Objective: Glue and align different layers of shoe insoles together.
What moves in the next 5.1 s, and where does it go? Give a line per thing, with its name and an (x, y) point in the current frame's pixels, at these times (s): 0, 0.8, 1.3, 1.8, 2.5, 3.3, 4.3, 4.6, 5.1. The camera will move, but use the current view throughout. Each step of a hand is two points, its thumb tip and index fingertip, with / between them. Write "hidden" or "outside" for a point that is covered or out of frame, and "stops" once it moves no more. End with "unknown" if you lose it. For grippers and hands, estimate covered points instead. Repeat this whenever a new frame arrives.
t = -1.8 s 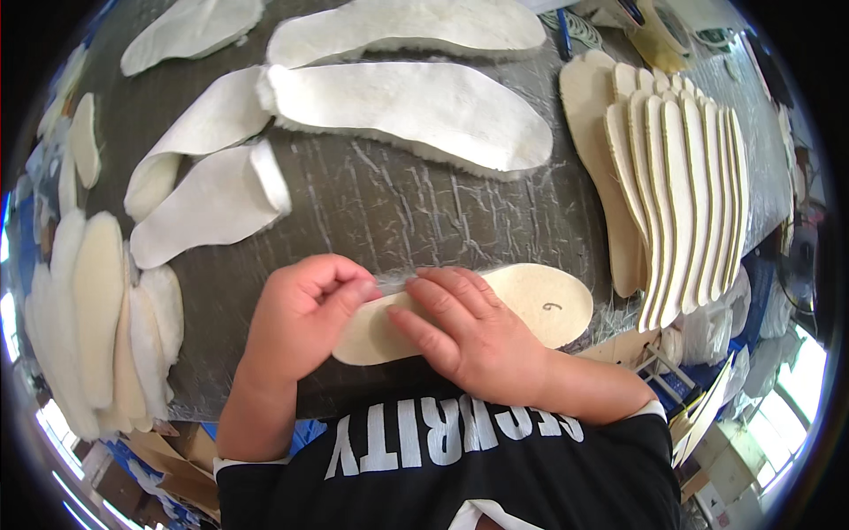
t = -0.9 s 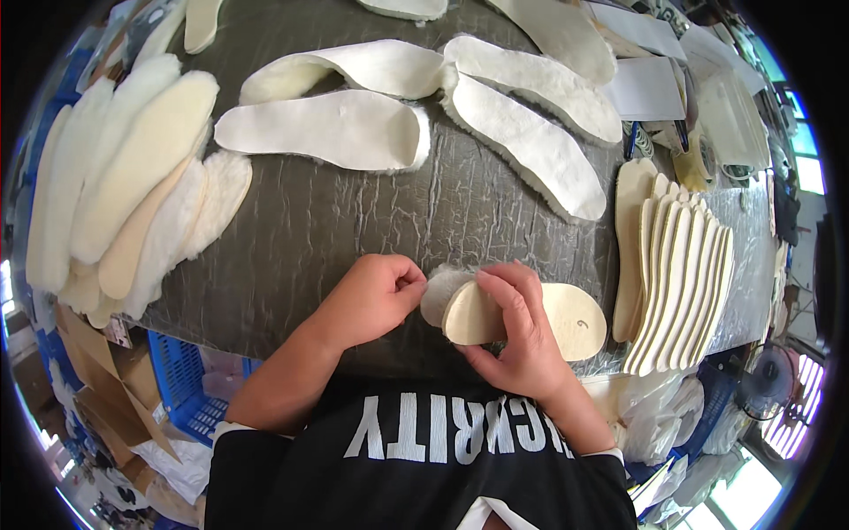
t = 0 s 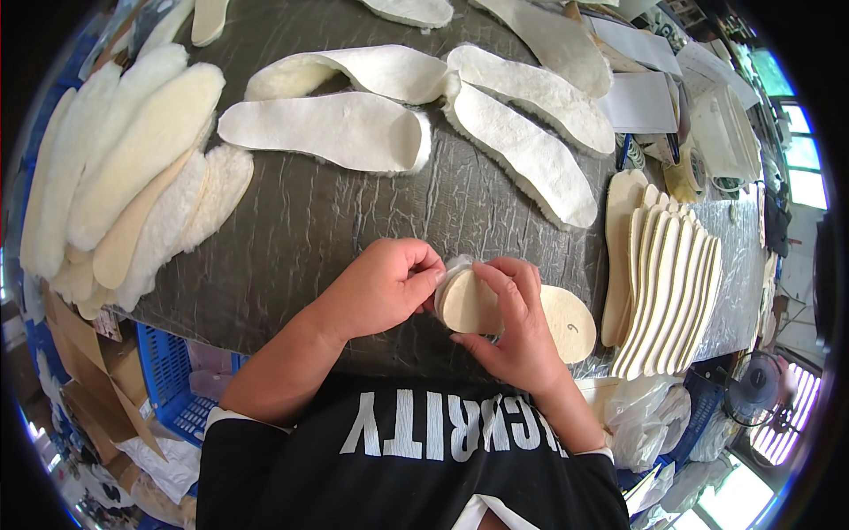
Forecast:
beige insole with fleece backing: (512, 313) (514, 315) (513, 320) (512, 320) (512, 320) (495, 321) (479, 324) (494, 361) (481, 387)
right hand: (462, 336)/(476, 267) (459, 334)/(470, 267) (458, 335)/(474, 286) (453, 340)/(473, 283) (451, 342)/(467, 281) (463, 315)/(473, 290) (465, 365)/(449, 279) (470, 388)/(437, 304) (466, 425)/(411, 371)

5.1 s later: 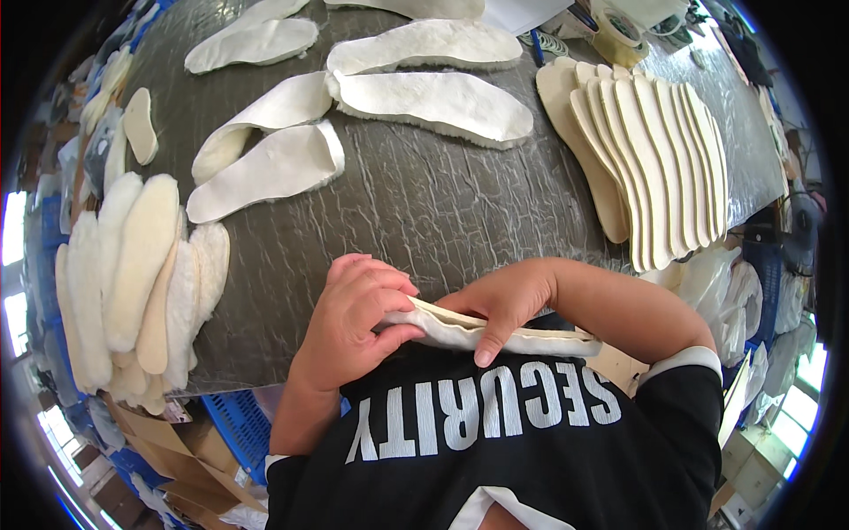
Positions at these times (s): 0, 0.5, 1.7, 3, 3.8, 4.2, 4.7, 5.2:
beige insole with fleece backing: (484, 334) (447, 323) (460, 289) (483, 264) (426, 268) (40, 265) (64, 305) (64, 305)
white fleece insole layer: (268, 170) (268, 170) (268, 170) (268, 170) (268, 170) (268, 170) (267, 169) (376, 247)
left hand: (418, 334)/(409, 308) (405, 323)/(398, 296) (439, 339)/(439, 270) (428, 305)/(416, 264) (371, 297)/(367, 280) (42, 357)/(38, 346) (257, 199)/(256, 182) (365, 272)/(362, 253)
right hand: (478, 376)/(423, 344) (440, 347)/(457, 313) (455, 348)/(446, 257) (501, 281)/(496, 242) (486, 272)/(479, 238) (540, 240)/(554, 178) (436, 199)/(441, 175) (447, 194)/(453, 186)

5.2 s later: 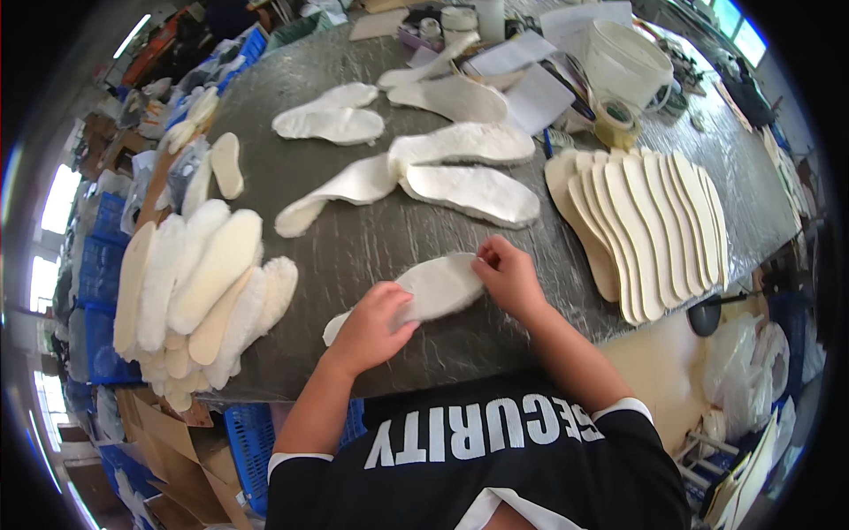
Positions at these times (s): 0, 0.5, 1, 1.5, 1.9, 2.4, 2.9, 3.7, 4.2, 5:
white fleece insole layer: (414, 295) (479, 323) (523, 325) (523, 325) (523, 325) (465, 322) (511, 319) (512, 326) (497, 328) (527, 318)
beige felt insole marked 6: hidden hidden (710, 215) (707, 203) (626, 208) (363, 264) (480, 319) (468, 313) (457, 310) (492, 313)
left hand: (403, 319)/(403, 303) (381, 327)/(384, 322) (319, 295)/(322, 290) (372, 289)/(370, 279) (459, 220)/(519, 211) (331, 304)/(362, 242) (439, 374)/(445, 312) (433, 363)/(441, 305) (432, 364)/(423, 305) (452, 363)/(465, 306)
right hand: (473, 264)/(479, 258) (532, 315)/(539, 299) (632, 307)/(636, 291) (734, 250)/(729, 239) (600, 298)/(604, 279) (538, 339)/(539, 316) (530, 334)/(531, 305) (536, 325)/(539, 305) (522, 325)/(520, 322) (530, 305)/(520, 305)

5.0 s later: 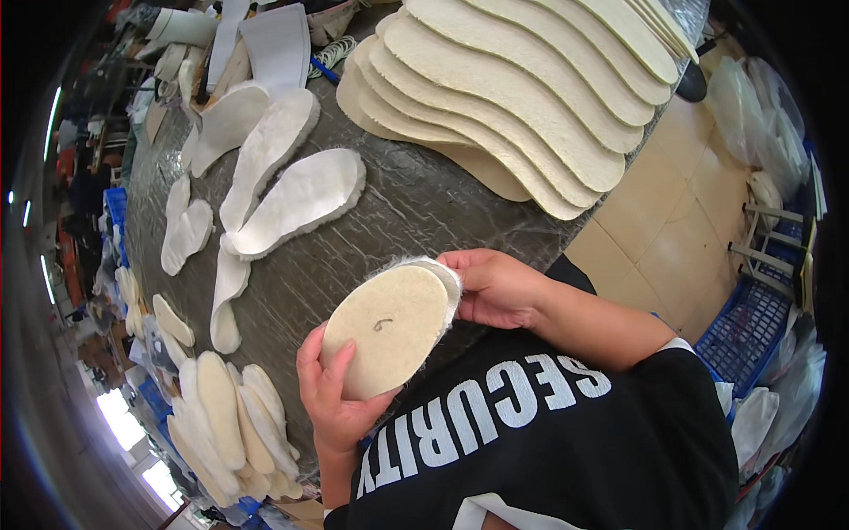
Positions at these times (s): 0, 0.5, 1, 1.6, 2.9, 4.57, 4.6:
white fleece insole layer: (446, 281) (449, 286) (448, 286) (439, 294) (365, 315) (418, 286) (418, 285)
beige felt insole marked 6: (381, 334) (390, 329) (390, 329) (388, 324) (408, 355) (379, 280) (379, 279)
left hand: (396, 383)/(350, 347) (398, 379)/(358, 341) (398, 381)/(360, 343) (387, 380)/(356, 333) (397, 387)/(382, 363) (391, 350)/(349, 292) (391, 348)/(349, 291)
right hand: (433, 273)/(422, 279) (432, 277)/(421, 280) (430, 276)/(419, 281) (444, 245)/(416, 270) (453, 351)/(408, 306) (441, 314)/(376, 273) (433, 318)/(376, 276)

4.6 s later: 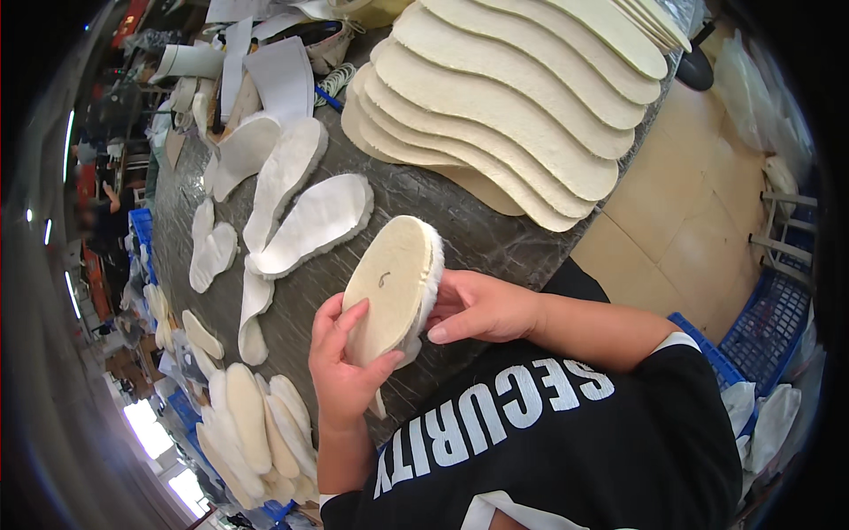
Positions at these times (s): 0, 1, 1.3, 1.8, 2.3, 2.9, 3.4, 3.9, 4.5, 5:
white fleece insole layer: (427, 298) (413, 303) (413, 298) (457, 260) hidden hidden hidden (403, 297) (397, 290) (368, 298)
beige felt insole marked 6: (387, 294) (380, 300) (380, 293) (410, 275) (431, 288) (411, 280) (409, 286) (375, 267) (372, 250) (367, 258)
left hand: (402, 357)/(364, 305) (398, 357)/(368, 309) (404, 351)/(369, 303) (430, 343)/(389, 285) (440, 333)/(411, 267) (371, 294)/(367, 296) (364, 288)/(364, 285) (337, 311)/(341, 300) (355, 311)/(356, 311) (443, 308)/(436, 299)
right hand: (437, 330)/(386, 291) (428, 306)/(407, 270) (427, 309)/(404, 261) (444, 274)/(448, 246) (474, 307)/(401, 250) (472, 294)/(406, 228) (442, 303)/(370, 257) (418, 292)/(369, 234) (417, 279)/(378, 226) (401, 280)/(376, 227)

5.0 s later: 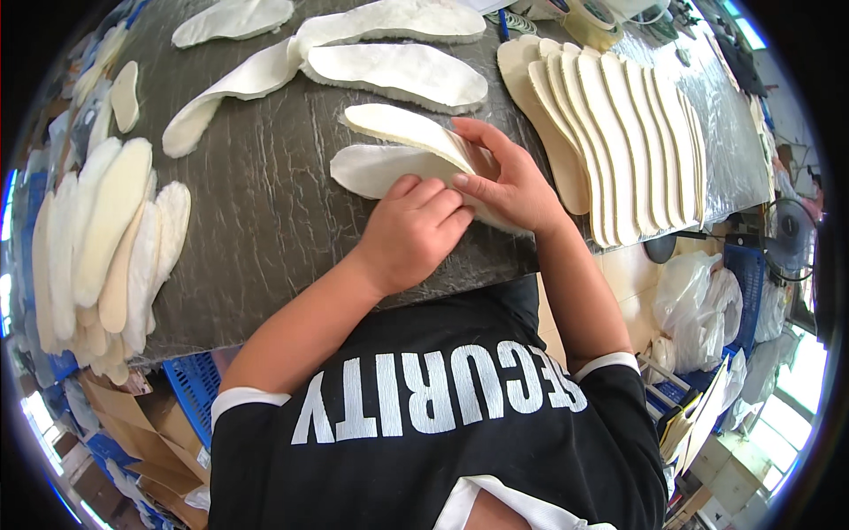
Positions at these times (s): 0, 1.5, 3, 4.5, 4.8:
white fleece insole layer: (391, 170) hidden (400, 191) (401, 215) (399, 225)
beige felt insole marked 6: (431, 138) (448, 181) (455, 193) (469, 229) (462, 221)
left hand: (454, 231)/(461, 218) (353, 170)/(359, 159) (375, 182)/(385, 185) (365, 252)/(357, 223) (351, 267)/(351, 252)
right hand: (451, 179)/(457, 125) (464, 240)/(458, 156) (434, 225)/(444, 153) (419, 257)/(427, 204) (410, 271)/(417, 215)

